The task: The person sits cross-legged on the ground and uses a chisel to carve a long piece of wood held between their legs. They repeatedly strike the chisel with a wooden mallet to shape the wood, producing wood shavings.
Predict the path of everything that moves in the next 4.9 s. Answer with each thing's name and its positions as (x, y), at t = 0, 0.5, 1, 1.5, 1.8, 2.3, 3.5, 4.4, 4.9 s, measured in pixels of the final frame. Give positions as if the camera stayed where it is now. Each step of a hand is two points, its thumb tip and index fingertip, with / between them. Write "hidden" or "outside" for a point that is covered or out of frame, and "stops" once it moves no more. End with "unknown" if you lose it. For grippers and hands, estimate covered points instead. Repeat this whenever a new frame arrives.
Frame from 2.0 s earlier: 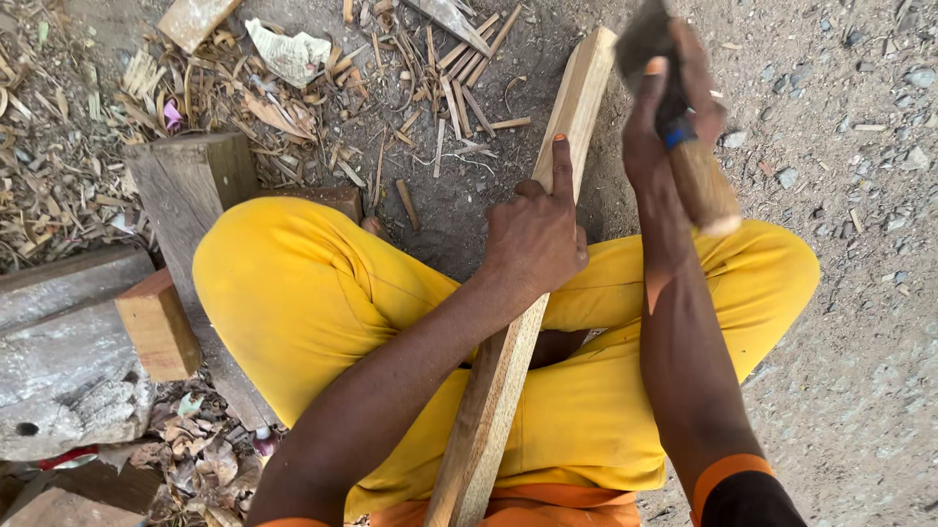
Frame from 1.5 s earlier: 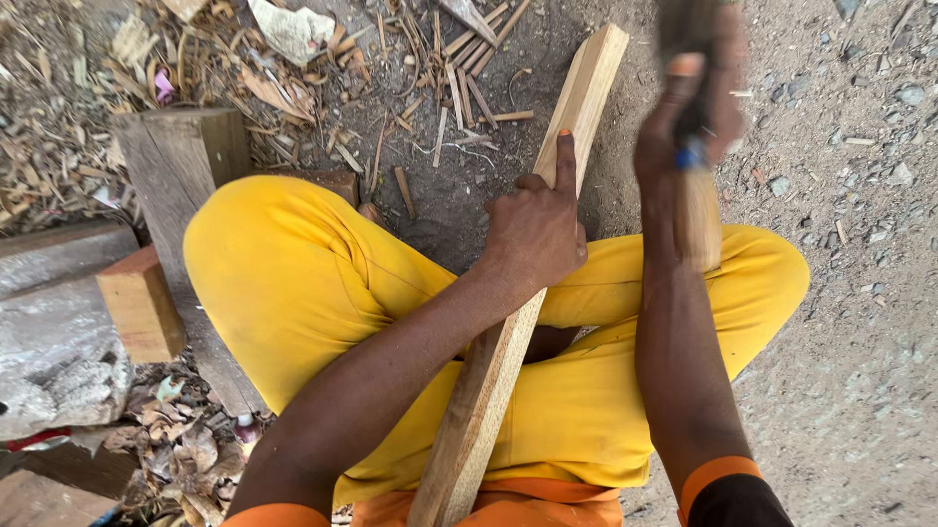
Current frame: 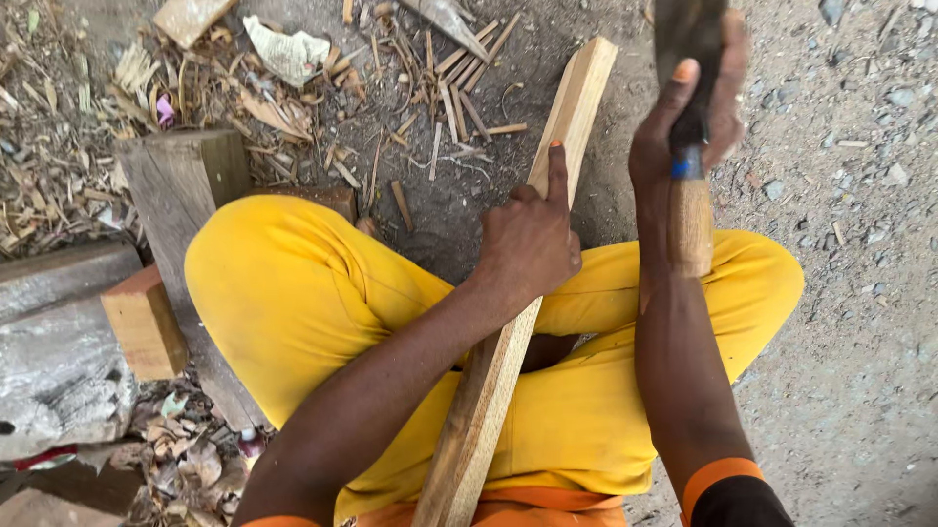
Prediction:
broad-bladed knife with wooden handle: (689, 129) (670, 130) (659, 125) (701, 138) (706, 136) (679, 143) (670, 146) (651, 142) (673, 158)
right hand: (645, 79)/(672, 39) (665, 67)/(693, 24) (644, 75)/(670, 34) (707, 92)/(746, 53) (708, 97)/(746, 59) (674, 79)/(708, 45) (654, 97)/(679, 61) (681, 99)/(701, 70) (668, 95)/(695, 69)

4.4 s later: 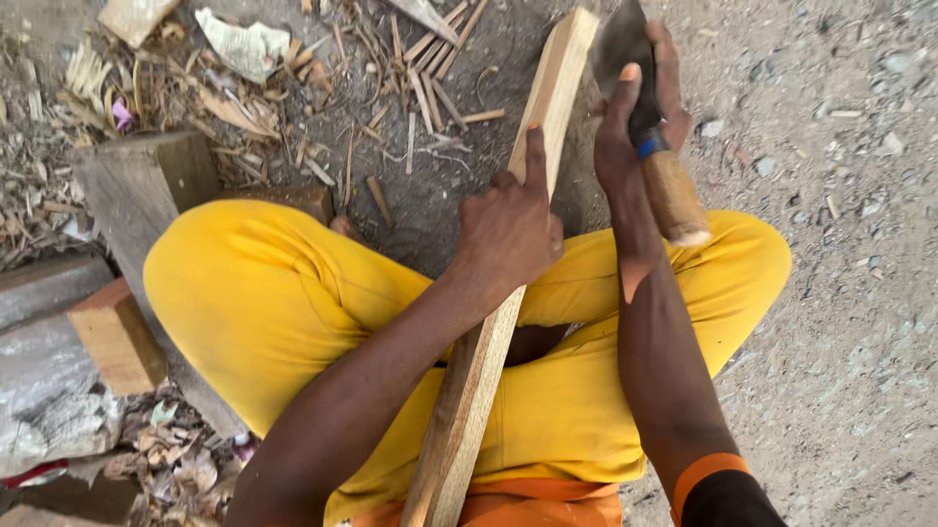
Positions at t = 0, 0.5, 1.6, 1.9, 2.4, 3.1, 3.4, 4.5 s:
broad-bladed knife with wooden handle: (645, 122) (668, 138) (670, 151) (678, 149) (654, 137) (653, 151) (643, 160) (666, 177)
right hand: (677, 74)/(699, 42) (663, 70)/(693, 40) (666, 89)/(705, 40) (672, 83)/(707, 36) (639, 79)/(661, 38) (638, 98)/(666, 58) (631, 103)/(658, 62) (669, 124)/(711, 79)

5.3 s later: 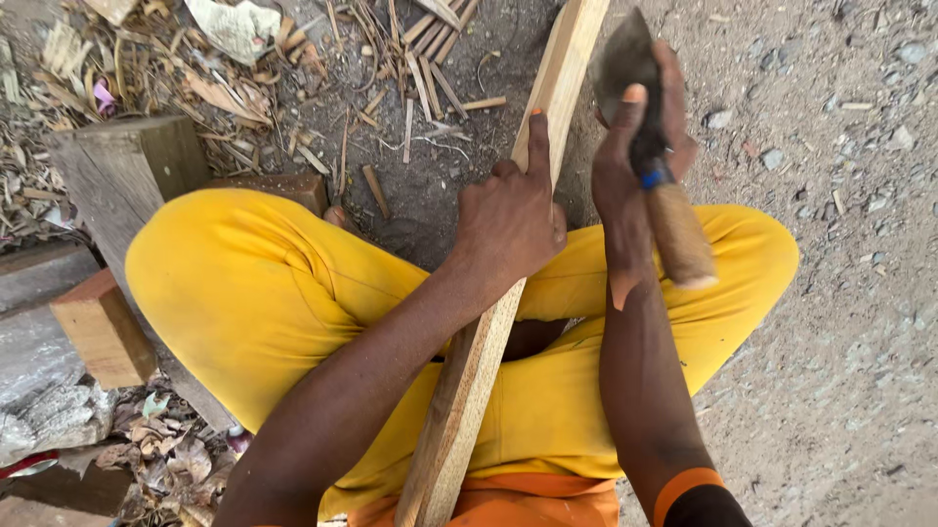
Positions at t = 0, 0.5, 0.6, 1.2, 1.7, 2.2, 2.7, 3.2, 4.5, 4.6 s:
broad-bladed knife with wooden handle: (648, 149) (667, 140) (644, 129) (636, 120) (684, 143) (650, 120) (662, 122) (668, 128) (675, 124) (659, 115)
right hand: (636, 86)/(662, 45) (669, 62)/(698, 23) (633, 64)/(664, 16) (622, 58)/(652, 8) (639, 57)/(675, 25) (652, 40)/outside (654, 40)/(681, 20) (661, 49)/(698, 10) (668, 51)/(708, 13) (652, 48)/(678, 13)

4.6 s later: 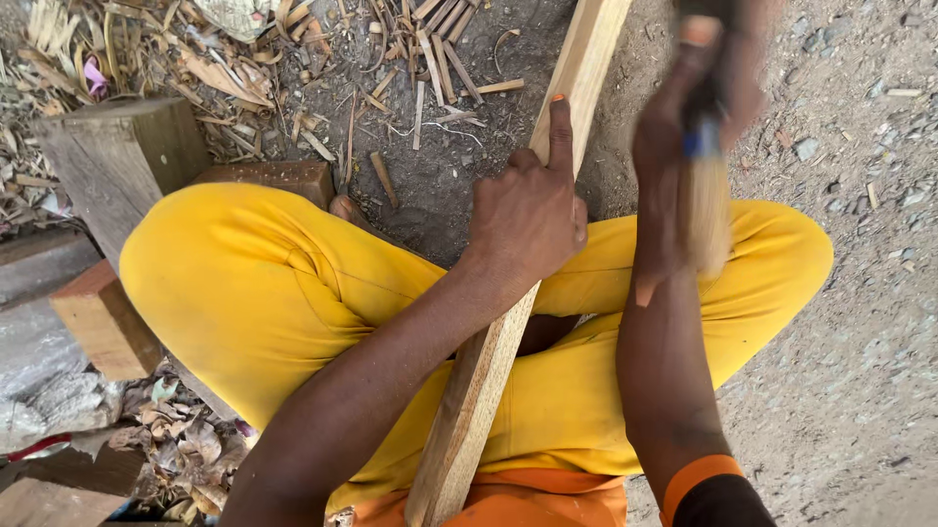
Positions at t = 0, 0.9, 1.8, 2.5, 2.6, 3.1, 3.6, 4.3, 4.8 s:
broad-bladed knife with wooden handle: (702, 108) (743, 117) (744, 108) (743, 121) (691, 79) (737, 124) (688, 80) (698, 83) (743, 125)
right hand: (702, 33)/outside (744, 55)/(740, 53) (738, 37)/(732, 23) (734, 37)/(722, 31) (665, 18)/(668, 29) (739, 54)/(695, 70) (663, 37)/(656, 46) (697, 23)/(687, 25) (736, 38)/(712, 22)

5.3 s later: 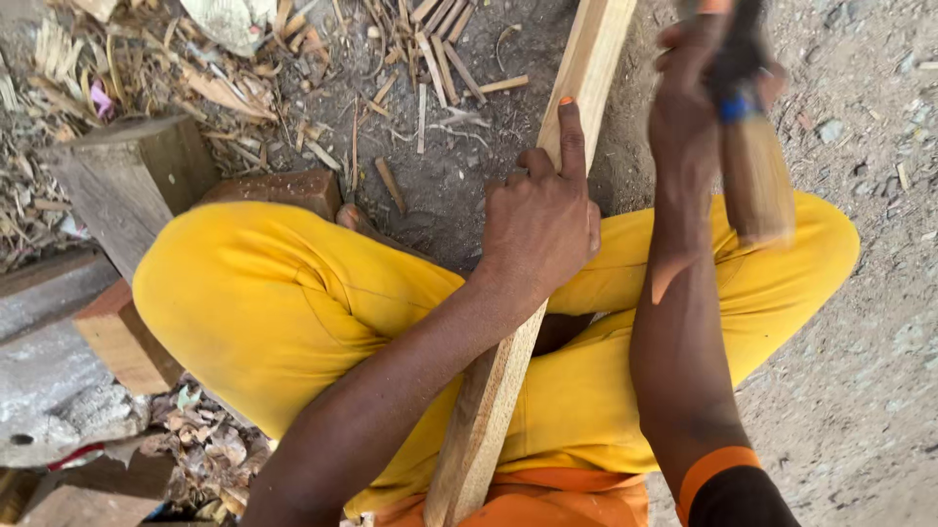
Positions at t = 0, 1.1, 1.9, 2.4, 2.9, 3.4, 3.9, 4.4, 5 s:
broad-bladed knife with wooden handle: (733, 76) (724, 106) (707, 100) (744, 132) (682, 103) (720, 132) (678, 104) (719, 144) (712, 139)
right hand: (707, 17)/(714, 26) (733, 31)/(692, 58) (682, 49)/(692, 37) (763, 38)/(743, 40) (659, 41)/(662, 52) (724, 39)/(717, 20) (657, 44)/(647, 62) (728, 60)/(714, 51) (700, 59)/(683, 62)

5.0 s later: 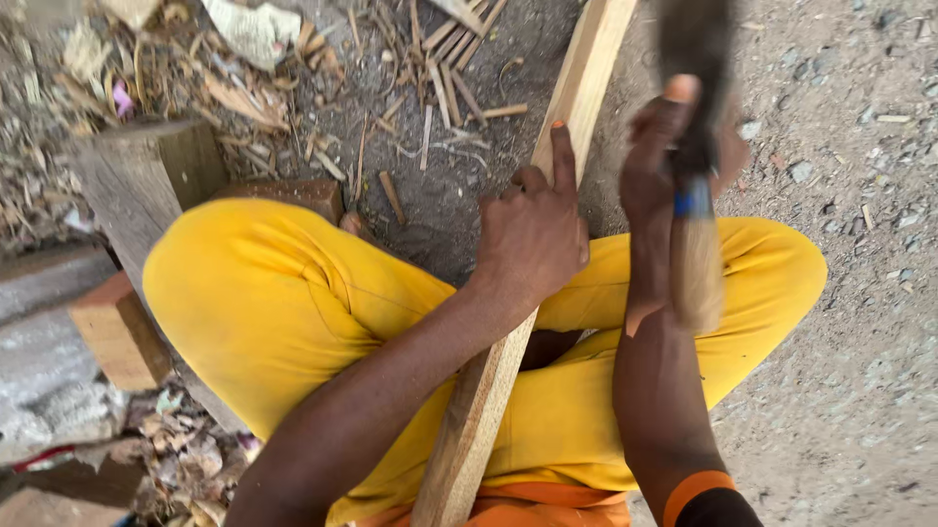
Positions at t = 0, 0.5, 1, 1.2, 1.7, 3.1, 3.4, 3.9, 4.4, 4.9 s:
broad-bladed knife with wooden handle: (692, 158) (663, 132) (672, 155) (649, 124) (687, 146) (690, 154) (707, 150) (662, 120) (708, 148) (683, 132)
right hand: (679, 87)/(665, 91) (641, 67)/(632, 91) (654, 85)/(627, 119) (628, 75)/(625, 85) (678, 70)/(658, 86) (689, 85)/(669, 99) (701, 74)/(660, 110) (632, 69)/(637, 72) (687, 78)/(677, 63) (663, 69)/(650, 89)

